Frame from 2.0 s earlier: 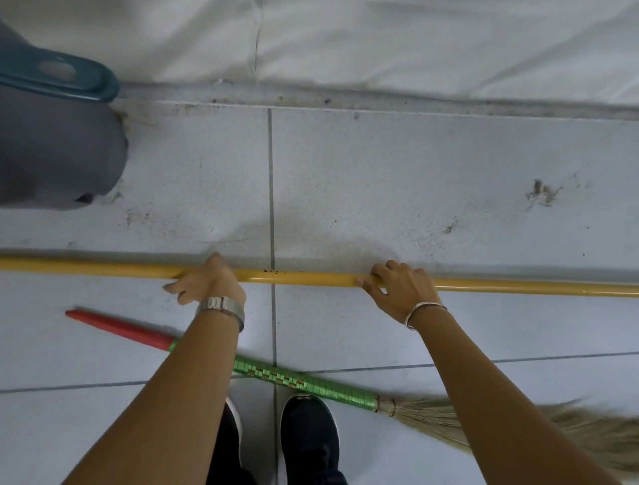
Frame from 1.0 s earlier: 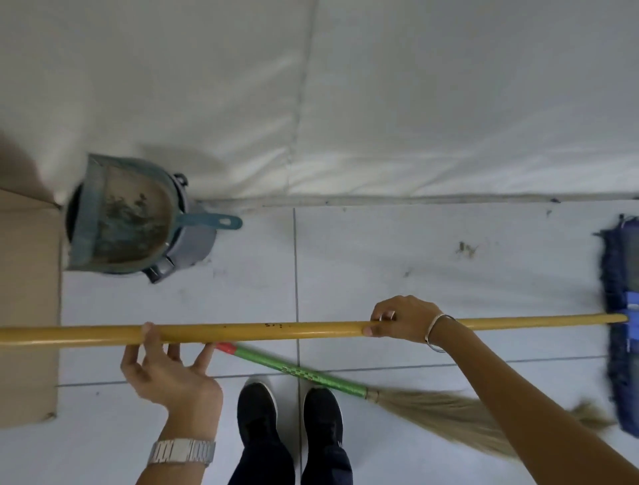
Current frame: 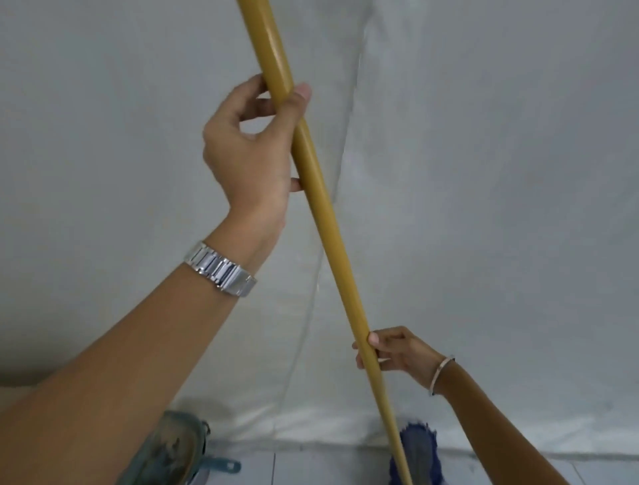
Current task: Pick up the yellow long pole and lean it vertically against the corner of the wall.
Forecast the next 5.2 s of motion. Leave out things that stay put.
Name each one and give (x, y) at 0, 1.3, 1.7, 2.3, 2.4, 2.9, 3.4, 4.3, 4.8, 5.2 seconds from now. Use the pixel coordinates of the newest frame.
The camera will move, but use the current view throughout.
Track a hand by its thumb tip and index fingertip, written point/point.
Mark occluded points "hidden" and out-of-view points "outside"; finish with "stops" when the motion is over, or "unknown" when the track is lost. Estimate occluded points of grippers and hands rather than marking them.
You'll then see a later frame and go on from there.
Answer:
yellow long-pole mop with blue head: (339, 265) hidden hidden hidden hidden hidden outside outside outside outside

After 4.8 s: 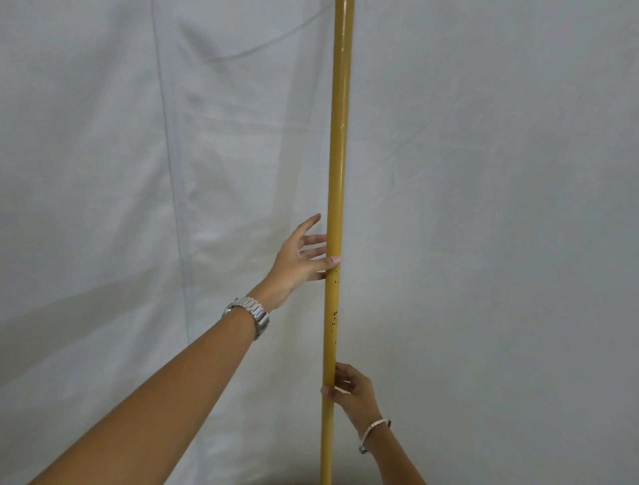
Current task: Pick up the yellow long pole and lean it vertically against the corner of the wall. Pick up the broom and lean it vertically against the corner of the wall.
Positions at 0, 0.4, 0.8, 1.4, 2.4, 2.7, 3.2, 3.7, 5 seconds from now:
yellow long-pole mop with blue head: (329, 342) (325, 342) (390, 367) (417, 341) (422, 350) stops
left hand: (338, 259)/(323, 215) (327, 272)/(313, 241) (399, 297)/(385, 260) (424, 301)/(419, 276) outside unknown
right hand: (322, 393)/(324, 369) (367, 413)/(374, 384) (411, 452)/(418, 419) (401, 405)/(405, 375) outside unknown

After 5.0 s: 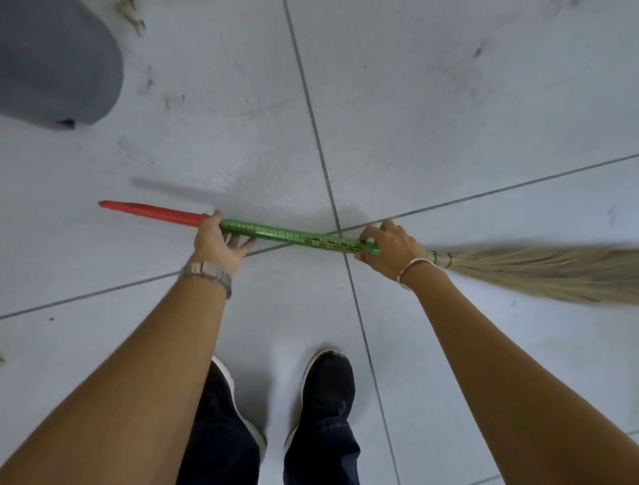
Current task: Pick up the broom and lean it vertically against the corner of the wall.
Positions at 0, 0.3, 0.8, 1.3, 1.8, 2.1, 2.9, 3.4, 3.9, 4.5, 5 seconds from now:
left hand: (226, 211)/(232, 213) (134, 198)/(118, 202) unknown
right hand: (355, 254)/(362, 239) (356, 265)/(357, 251) unknown

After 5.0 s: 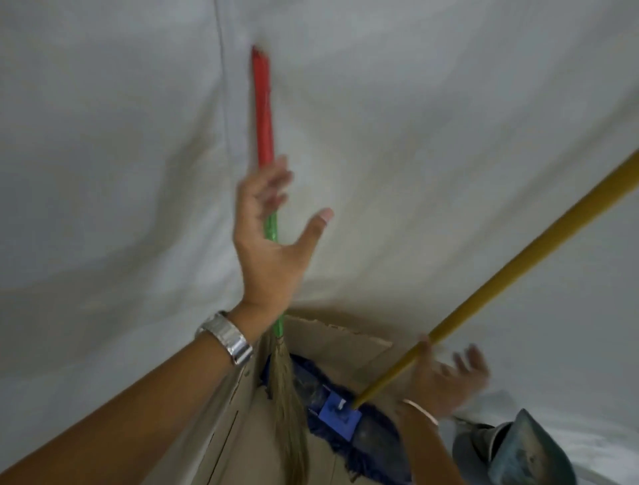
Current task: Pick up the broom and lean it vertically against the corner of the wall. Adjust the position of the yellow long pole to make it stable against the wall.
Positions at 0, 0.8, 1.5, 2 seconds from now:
yellow long-pole mop with blue head: (514, 270) (544, 153) (465, 127) (521, 142)
left hand: (329, 211)/(281, 165) outside (558, 58)/outside (632, 85)/outside
right hand: (420, 336)/(464, 342) (535, 234)/(566, 206) (464, 193)/(480, 168) (514, 205)/(534, 181)

